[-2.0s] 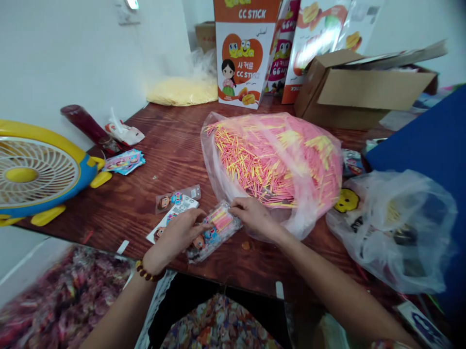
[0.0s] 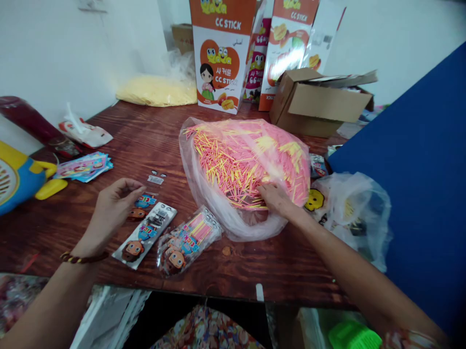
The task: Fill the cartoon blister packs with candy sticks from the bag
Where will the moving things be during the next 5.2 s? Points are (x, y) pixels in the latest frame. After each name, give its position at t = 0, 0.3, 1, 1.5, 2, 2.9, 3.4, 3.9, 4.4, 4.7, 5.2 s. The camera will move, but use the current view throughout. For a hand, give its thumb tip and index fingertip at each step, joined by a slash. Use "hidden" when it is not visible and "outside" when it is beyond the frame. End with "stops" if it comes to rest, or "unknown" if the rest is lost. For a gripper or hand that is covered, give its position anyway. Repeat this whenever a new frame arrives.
clear cartoon candy pack: (147, 197) (161, 203) (199, 225) (207, 227) (212, 230) (219, 228) (223, 224) (220, 219) (212, 212) (211, 213) (204, 212)
bunch of pink candy sticks: hidden hidden hidden hidden (254, 195) (245, 194) (240, 194) (229, 208) (222, 203) (219, 206) (213, 200)
left hand: (146, 189)/(142, 189) (160, 194)/(158, 192) (198, 214)/(197, 209) (206, 215)/(204, 210) (218, 213)/(213, 214) (223, 215)/(224, 225) (225, 213)/(228, 219) (226, 208)/(228, 209) (214, 199)/(220, 198) (214, 198)/(221, 195) (216, 211)/(214, 208)
right hand: (262, 194)/(258, 193) (260, 192)/(258, 193) (246, 192)/(245, 191) (245, 193)/(244, 192) (249, 187)/(248, 189) (248, 183)/(245, 187) (244, 184)/(235, 185) (232, 190)/(221, 191) (236, 191)/(233, 197) (227, 195)/(226, 200) (224, 187)/(227, 192)

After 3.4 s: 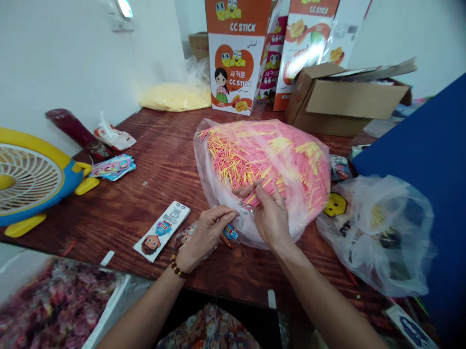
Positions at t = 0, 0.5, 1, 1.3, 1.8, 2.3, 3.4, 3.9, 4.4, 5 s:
clear cartoon candy pack: (234, 225) (233, 219) (226, 212) (226, 212) (218, 211) (208, 216) (208, 225) (207, 228) (210, 225) (205, 220)
bunch of pink candy sticks: (252, 196) (240, 209) (234, 204) (231, 206) (226, 201) (215, 206) (215, 216) (214, 218) (217, 216) (209, 210)
left hand: (236, 214)/(239, 220) (238, 209)/(239, 210) (226, 200)/(232, 199) (225, 199)/(232, 196) (227, 212)/(226, 209) (215, 217)/(213, 215) (213, 223)/(215, 223) (215, 224)/(215, 225) (216, 225)/(218, 222) (212, 223)/(210, 217)
right hand: (256, 186)/(247, 186) (244, 192)/(233, 192) (248, 192)/(244, 198) (239, 196)/(238, 201) (235, 188)/(239, 193) (227, 194)/(226, 193) (220, 205)/(219, 210) (218, 207)/(218, 212) (223, 194)/(225, 200) (242, 183)/(248, 184)

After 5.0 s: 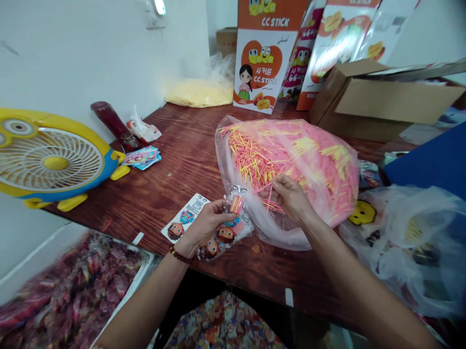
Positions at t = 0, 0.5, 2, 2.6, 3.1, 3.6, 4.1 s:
clear cartoon candy pack: (232, 213) (217, 205) (239, 223) stops
bunch of pink candy sticks: (236, 205) (220, 195) hidden (242, 218) stops
left hand: (240, 217)/(235, 211) (221, 206)/(221, 204) (247, 214)/(249, 204) (248, 209)/(251, 201) (195, 205)/(188, 197) (197, 205)/(191, 200) (195, 202)/(192, 204)
right hand: (271, 181)/(275, 183) (279, 192)/(285, 195) (276, 200)/(271, 201) unknown

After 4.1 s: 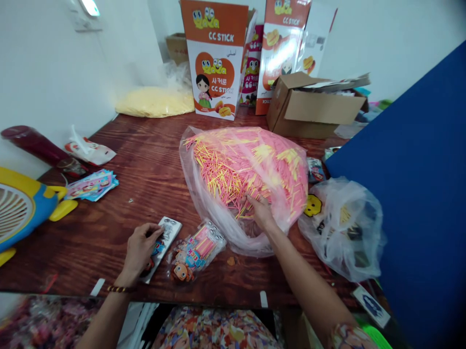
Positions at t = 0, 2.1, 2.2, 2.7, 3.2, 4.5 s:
clear cartoon candy pack: (158, 247) (222, 225) (225, 225) (228, 223) (232, 209) (198, 232)
bunch of pink and yellow candy sticks: (252, 202) (252, 195) (251, 194) (239, 206) (236, 203) (204, 222)
left hand: (163, 228)/(161, 230) (229, 213)/(227, 223) (231, 212)/(229, 222) (232, 208)/(234, 212) (233, 200)/(234, 199) (207, 233)/(205, 233)
right hand: (247, 195)/(244, 198) (255, 184)/(241, 188) (259, 181)/(242, 181) (240, 193)/(231, 191) (241, 201)/(235, 192) (211, 215)/(211, 214)

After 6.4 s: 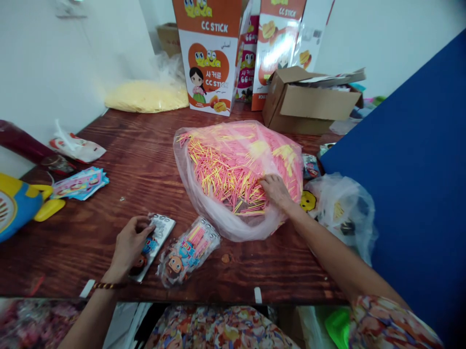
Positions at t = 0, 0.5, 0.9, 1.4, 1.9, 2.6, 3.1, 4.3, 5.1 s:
clear cartoon candy pack: (149, 244) (142, 243) (141, 237) (143, 225) (179, 224) (203, 228) (213, 226) (235, 215) (240, 203)
left hand: (154, 223)/(149, 220) (145, 221)/(144, 220) (144, 215)/(141, 214) (145, 208)/(140, 206) (180, 206)/(177, 205) (214, 209)/(208, 213) (224, 208)/(218, 210) (238, 202)/(237, 209) (242, 195)/(241, 195)
right hand: (263, 187)/(259, 183) (253, 182)/(253, 189) (242, 193)/(247, 197) (243, 192)/(249, 197) (243, 198)/(241, 197) (240, 198)/(248, 201) (245, 190)/(244, 190) unknown

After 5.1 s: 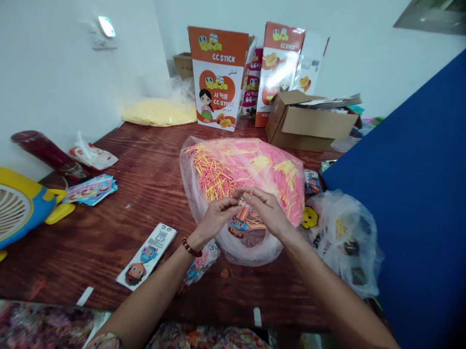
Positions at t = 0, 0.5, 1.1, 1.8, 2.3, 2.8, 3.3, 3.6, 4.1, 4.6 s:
clear cartoon candy pack: (241, 216) (229, 211) (219, 207) (220, 213) (221, 218) (220, 223) (222, 224) (195, 221) (194, 261) (188, 263)
bunch of pink and yellow candy sticks: (244, 209) (234, 203) (223, 199) (222, 201) (225, 207) (225, 212) (228, 212) (198, 211) (202, 249) (201, 249)
left hand: (243, 208)/(243, 208) (228, 200)/(231, 202) (217, 194)/(223, 196) unknown
right hand: (246, 193)/(237, 193) (251, 175)/(241, 179) (229, 198)/(230, 205) (228, 200)/(233, 202) (234, 197)/(234, 197) (234, 202)/(235, 208) (243, 183)/(244, 188) (255, 178)/(258, 184) (260, 198)/(261, 202) (264, 206)/(262, 206)

